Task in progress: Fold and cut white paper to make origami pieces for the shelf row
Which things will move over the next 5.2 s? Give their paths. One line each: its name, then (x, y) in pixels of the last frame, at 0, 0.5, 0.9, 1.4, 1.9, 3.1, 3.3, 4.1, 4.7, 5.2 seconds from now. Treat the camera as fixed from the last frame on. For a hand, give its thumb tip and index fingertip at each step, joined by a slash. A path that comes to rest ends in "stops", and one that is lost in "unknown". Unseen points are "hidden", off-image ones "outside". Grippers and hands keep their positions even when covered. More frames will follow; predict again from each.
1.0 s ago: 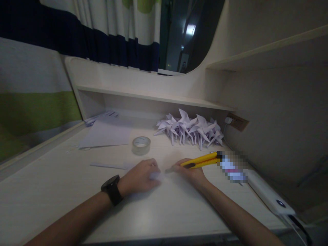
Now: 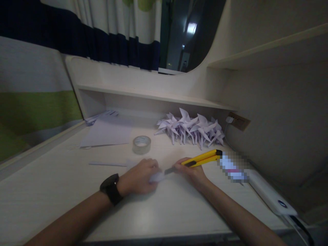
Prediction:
yellow utility knife: (198, 160) (198, 161) (197, 163) (196, 164) (196, 164) (197, 167) (198, 167) (197, 167) (197, 167) (202, 160)
folded white paper triangle: (154, 177) (153, 175) (152, 175) (152, 177) (152, 177) (147, 179) (145, 179) (142, 180) stops
left hand: (155, 183)/(163, 177) (158, 177)/(162, 177) (160, 178)/(162, 178) (160, 178)/(161, 178) (160, 178)/(161, 179) (158, 172)/(158, 173) (157, 172)/(156, 173) (157, 173)/(156, 177) stops
right hand: (177, 166)/(177, 164) (175, 168)/(176, 166) (173, 170)/(173, 169) (172, 171)/(173, 169) (172, 172)/(172, 170) (172, 175)/(172, 174) (173, 175)/(172, 174) (173, 176)/(172, 175) (173, 177)/(172, 175) (179, 163)/(179, 161)

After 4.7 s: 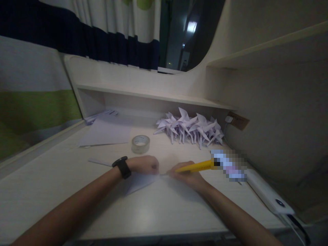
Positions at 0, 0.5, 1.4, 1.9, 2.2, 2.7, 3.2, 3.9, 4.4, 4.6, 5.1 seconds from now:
yellow utility knife: (195, 167) (201, 160) (201, 157) (200, 157) (200, 158) (190, 162) (185, 166) (184, 166) (184, 166) (185, 165) (197, 158)
folded white paper triangle: (140, 180) (139, 180) (157, 181) (150, 183) (150, 184) (149, 186) (149, 190) stops
narrow white paper strip: (104, 163) (103, 164) (98, 173) stops
left hand: (156, 172)/(155, 176) (158, 171)/(156, 174) (158, 166)/(162, 161) (151, 171)/(152, 161) (149, 173)/(146, 152) (149, 176)/(147, 154) (148, 178)/(151, 157) (152, 174)/(152, 169) (160, 184)/(159, 175) (158, 179)/(159, 174) (159, 173)/(162, 176)
right hand: (171, 176)/(170, 174) (177, 162)/(178, 160) (180, 157)/(181, 156) (179, 158)/(179, 158) (178, 161)/(178, 160) (178, 172)/(175, 170) (172, 180)/(170, 177) (172, 182)/(169, 178) (172, 182)/(170, 179) (172, 180)/(170, 177) (177, 161)/(178, 160)

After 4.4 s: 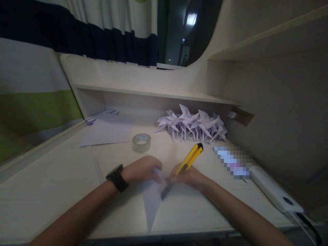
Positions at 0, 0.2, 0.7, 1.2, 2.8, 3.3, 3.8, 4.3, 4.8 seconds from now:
yellow utility knife: (187, 164) (187, 163) (199, 156) (197, 163) (197, 164) (198, 167) stops
left hand: (162, 183)/(161, 174) (160, 178)/(161, 172) (161, 172)/(164, 175) stops
right hand: (174, 181)/(172, 178) (174, 179)/(172, 176) (179, 159)/(180, 158) (173, 168)/(174, 167) (173, 172)/(173, 169) (173, 173)/(171, 172) stops

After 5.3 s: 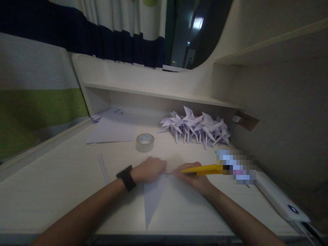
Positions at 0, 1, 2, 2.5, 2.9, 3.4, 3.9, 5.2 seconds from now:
yellow utility knife: (202, 169) (205, 162) (204, 159) stops
folded white paper triangle: (154, 191) (152, 187) (158, 180) (159, 178) (158, 178) (157, 179) (157, 178) (159, 172)
left hand: (164, 171)/(162, 172) (167, 172)/(165, 174) (159, 188)/(166, 179) (162, 174)/(162, 177) (161, 181)/(161, 177) (161, 173)/(159, 175) (163, 173)/(159, 174) (164, 178)/(168, 174)
right hand: (176, 175)/(175, 174) (181, 166)/(182, 165) (182, 163)/(184, 162) (182, 163)/(184, 162) (182, 162)/(184, 161) (183, 161)/(184, 161) (184, 160)/(185, 160) (182, 164)/(183, 163)

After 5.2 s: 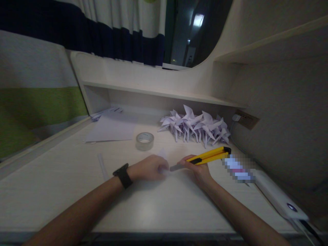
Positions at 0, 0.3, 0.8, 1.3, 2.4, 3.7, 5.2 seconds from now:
yellow utility knife: (204, 157) (204, 157) (203, 158) (202, 159) (197, 159) (202, 164) (204, 169)
right hand: (182, 162)/(183, 161) (183, 163)/(183, 162) (182, 165)/(182, 163) (180, 165)/(182, 165) (179, 168)/(177, 166) (179, 170)/(178, 170) (178, 176)/(176, 176)

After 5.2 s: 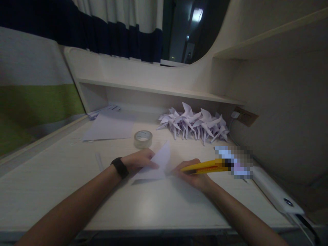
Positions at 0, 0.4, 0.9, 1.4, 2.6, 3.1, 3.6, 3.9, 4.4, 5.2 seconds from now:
yellow utility knife: (202, 166) (202, 167) (202, 167) (202, 167) (202, 167) (208, 152) (202, 152) (209, 155) (216, 144) (198, 168)
left hand: (159, 169)/(157, 169) (160, 173)/(162, 168) (158, 172)/(160, 169) (158, 172)/(160, 169) (159, 172)/(161, 168) (161, 167)/(165, 162) (160, 168)/(162, 168) (161, 164)/(158, 166) (162, 163)/(159, 158) (162, 161)/(159, 156)
right hand: (176, 174)/(174, 174) (176, 174)/(175, 175) (176, 174)/(175, 175) (176, 175)/(175, 176) (177, 174)/(175, 176) (190, 155)/(188, 155) (188, 155)/(191, 156) (197, 157)/(198, 158) (200, 147)/(203, 146) (194, 161)/(187, 155)

